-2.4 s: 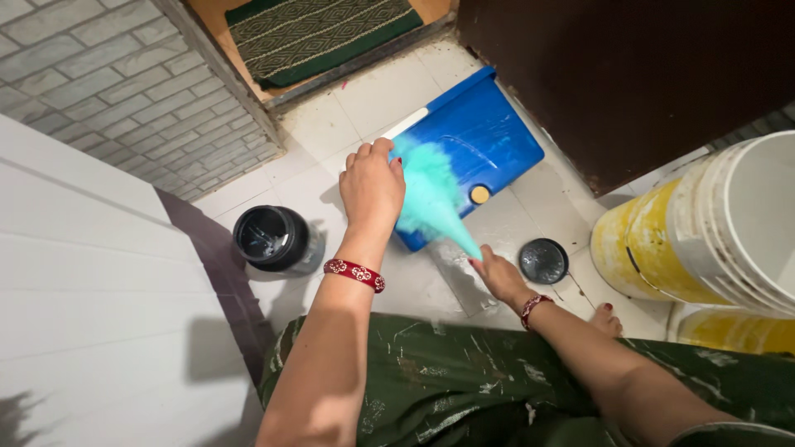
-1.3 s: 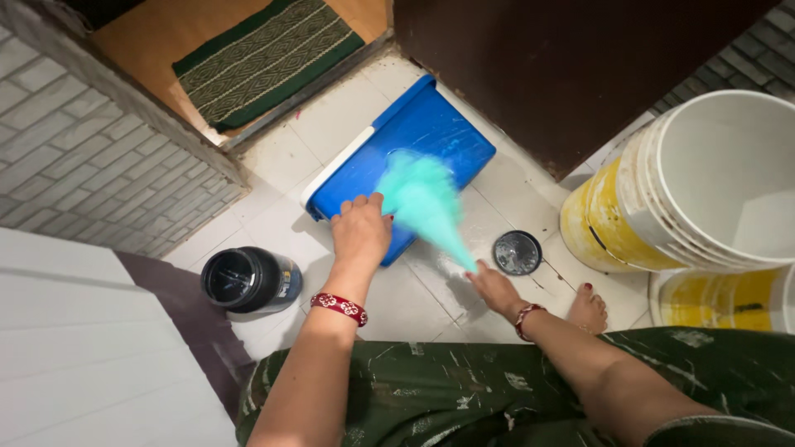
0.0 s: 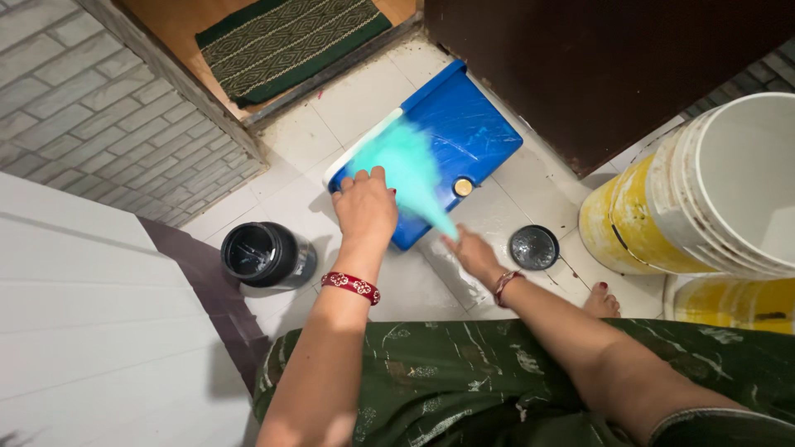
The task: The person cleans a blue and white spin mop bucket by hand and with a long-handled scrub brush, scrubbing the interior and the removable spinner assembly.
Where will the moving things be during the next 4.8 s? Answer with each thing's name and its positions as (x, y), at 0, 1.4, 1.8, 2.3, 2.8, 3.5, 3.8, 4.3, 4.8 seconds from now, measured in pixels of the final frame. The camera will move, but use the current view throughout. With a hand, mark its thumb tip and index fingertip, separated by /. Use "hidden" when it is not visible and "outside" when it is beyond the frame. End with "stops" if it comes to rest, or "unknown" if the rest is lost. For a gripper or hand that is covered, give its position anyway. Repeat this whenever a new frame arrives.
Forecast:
blue and white mop bucket: (430, 151) (431, 148) (430, 153) (420, 161) (430, 154) (417, 160) (419, 165) (420, 168) (455, 170)
teal long-handled mesh scrub brush: (426, 205) (451, 200) (441, 203) (496, 161) (419, 168) (495, 165) (562, 128) (610, 91) (630, 74)
left hand: (392, 194)/(379, 181) (390, 195)/(379, 185) (385, 192)/(375, 182) (374, 195)/(363, 183) (373, 192)/(362, 182) (344, 192)/(337, 184) (325, 201)/(303, 180) (339, 198)/(325, 180) (389, 200)/(385, 191)
right hand: (444, 236)/(453, 235) (472, 230)/(489, 227) (451, 233)/(463, 236) (491, 178)/(500, 194) (439, 195)/(455, 190) (498, 194)/(508, 202) (575, 166)/(585, 179) (640, 165)/(654, 142) (649, 139)/(661, 119)

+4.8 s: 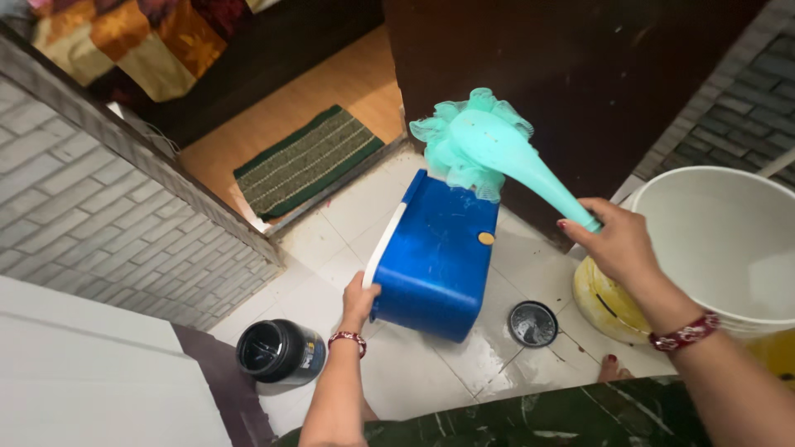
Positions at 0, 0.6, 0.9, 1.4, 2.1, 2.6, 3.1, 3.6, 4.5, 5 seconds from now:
blue and white mop bucket: (435, 255) (421, 256) (418, 247) (415, 250) (419, 246) (417, 238) (421, 236) (422, 244) stops
teal long-handled mesh scrub brush: (537, 178) (516, 230) (498, 239) (440, 258) (452, 241) (441, 215) (496, 214) (468, 224) (486, 213) (466, 242)
left hand: (378, 285)/(375, 277) (386, 227)/(368, 222) (389, 260)/(356, 233) (387, 267)/(352, 237) (389, 268)/(356, 235) (392, 265)/(359, 233) (392, 264)/(359, 232) (392, 249)/(362, 234) (371, 242)/(351, 221) (356, 240)/(353, 220)
right hand: (561, 224)/(571, 207) (544, 264)/(539, 251) (513, 269)/(510, 251) (459, 289)/(458, 268) (470, 274)/(467, 260) (445, 230)/(446, 223) (508, 244)/(510, 230) (490, 251)/(491, 232) (536, 236)/(522, 229) (517, 258)/(508, 241)

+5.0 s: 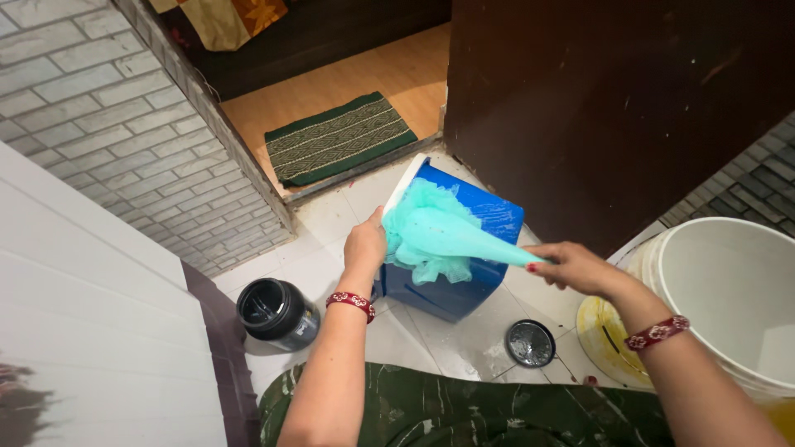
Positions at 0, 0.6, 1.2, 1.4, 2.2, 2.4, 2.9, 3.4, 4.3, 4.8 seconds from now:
blue and white mop bucket: (447, 246) (446, 248) (447, 248) (440, 242) (455, 233) (453, 233) (458, 230) (456, 229) stops
teal long-handled mesh scrub brush: (487, 247) (492, 235) (496, 239) (574, 241) (511, 290) (487, 305) (488, 292) (513, 278) (501, 243) (512, 262)
left hand: (381, 225)/(381, 207) (376, 227)/(377, 223) (377, 227)/(377, 221) (384, 228)/(380, 218) (394, 225)/(385, 206) (390, 221)/(387, 214) (395, 223)/(394, 217) (399, 223)/(394, 212) (494, 276)/(486, 255) (494, 291)/(497, 262)
right hand: (535, 270)/(528, 254) (537, 258)/(529, 248) (538, 248)/(534, 256) (632, 245)/(633, 256) (522, 298)/(525, 293) (487, 301)/(490, 308) (490, 294)/(492, 301) (511, 284)/(513, 290) (496, 245)/(489, 241) (536, 239)/(532, 236)

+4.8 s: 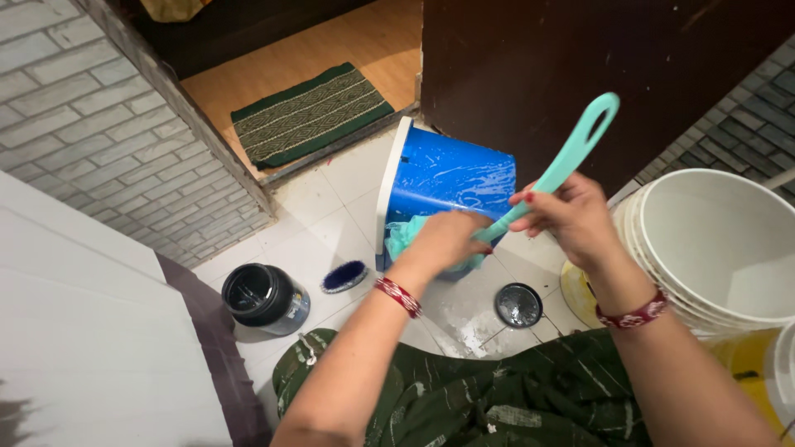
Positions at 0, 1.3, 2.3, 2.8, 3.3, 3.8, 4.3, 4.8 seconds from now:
teal long-handled mesh scrub brush: (507, 221) (512, 205) (459, 244) (511, 204) (489, 197) (454, 245) (612, 145) (466, 185)
left hand: (489, 252)/(491, 223) (398, 190)/(390, 166) (396, 191)/(389, 166) (396, 193)/(388, 170) (396, 192)/(389, 172) (396, 192)/(387, 176) (390, 188)/(383, 166) (486, 207)/(483, 191)
right hand: (530, 196)/(526, 194) (517, 199)/(515, 174) (453, 246)/(448, 231) (512, 206)/(514, 184) (491, 196)/(492, 178) (448, 256)/(443, 240) (611, 185)/(622, 172) (490, 273)/(470, 265)

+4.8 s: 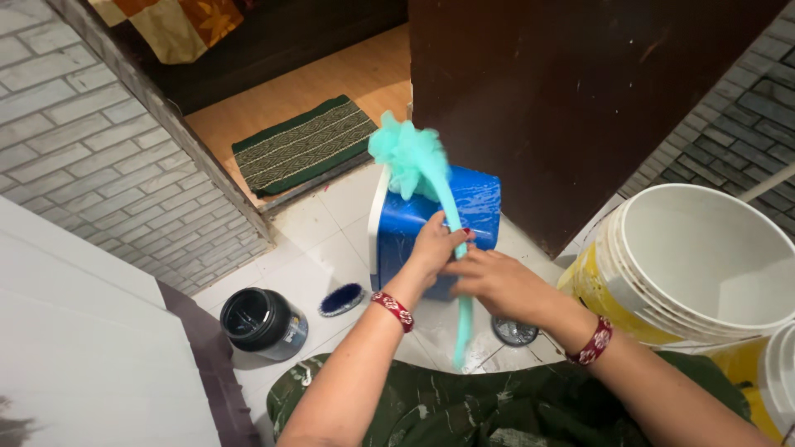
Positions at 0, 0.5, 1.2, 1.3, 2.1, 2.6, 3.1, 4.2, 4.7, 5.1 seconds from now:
blue and white mop bucket: (429, 221) (429, 221) (436, 232) (437, 230) (421, 236) (394, 267) (388, 309) (383, 289) (387, 290) (390, 289)
teal long-handled mesh scrub brush: (447, 209) (505, 195) (482, 208) (487, 205) (509, 207) (457, 260) (472, 281) (429, 274) (425, 274) (439, 281)
left hand: (469, 229)/(466, 214) (452, 218)/(449, 219) (383, 218)/(373, 202) (382, 218)/(373, 204) (355, 212)/(353, 192) (356, 211)/(342, 219) (352, 238)/(335, 244) (347, 227)/(337, 236) (349, 225)/(337, 237) (351, 220)/(337, 231)
right hand: (474, 291)/(454, 285) (504, 206)/(497, 194) (485, 226)/(487, 207) (491, 223)/(490, 208) (519, 219)/(513, 220) (480, 276)/(467, 262) (477, 284)/(488, 299) (436, 281)/(444, 298) (434, 281)/(440, 298) (451, 284)/(454, 307)

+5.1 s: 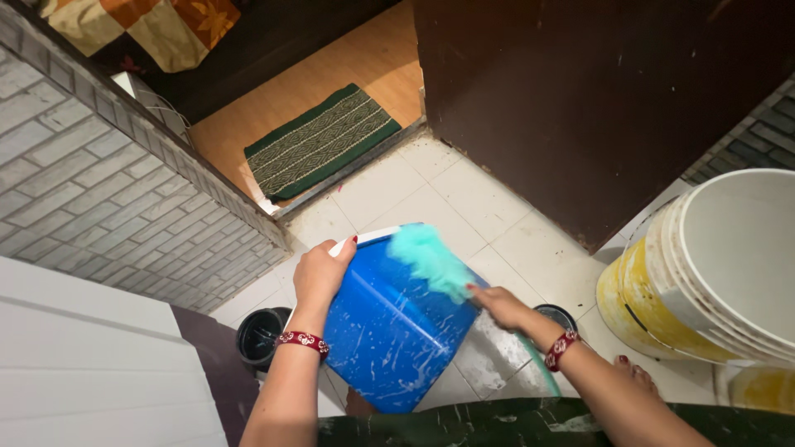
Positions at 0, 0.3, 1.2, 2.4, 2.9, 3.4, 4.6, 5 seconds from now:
blue and white mop bucket: (397, 323) (396, 316) (363, 300) (363, 300) (363, 300) (363, 300) (459, 249) (453, 255)
teal long-handled mesh scrub brush: (460, 286) (513, 299) (467, 275) (498, 233) (491, 238) (495, 237) (444, 217) (522, 238)
left hand: (354, 239)/(342, 249) (364, 229)/(345, 239) (326, 187)/(319, 180) unknown
right hand: (473, 290)/(478, 312) (515, 300)/(535, 327) (472, 300)/(497, 286) (475, 300)/(495, 297) (447, 296)/(467, 292) (441, 290)/(462, 288) (454, 238)/(480, 226) (543, 264)/(558, 249)

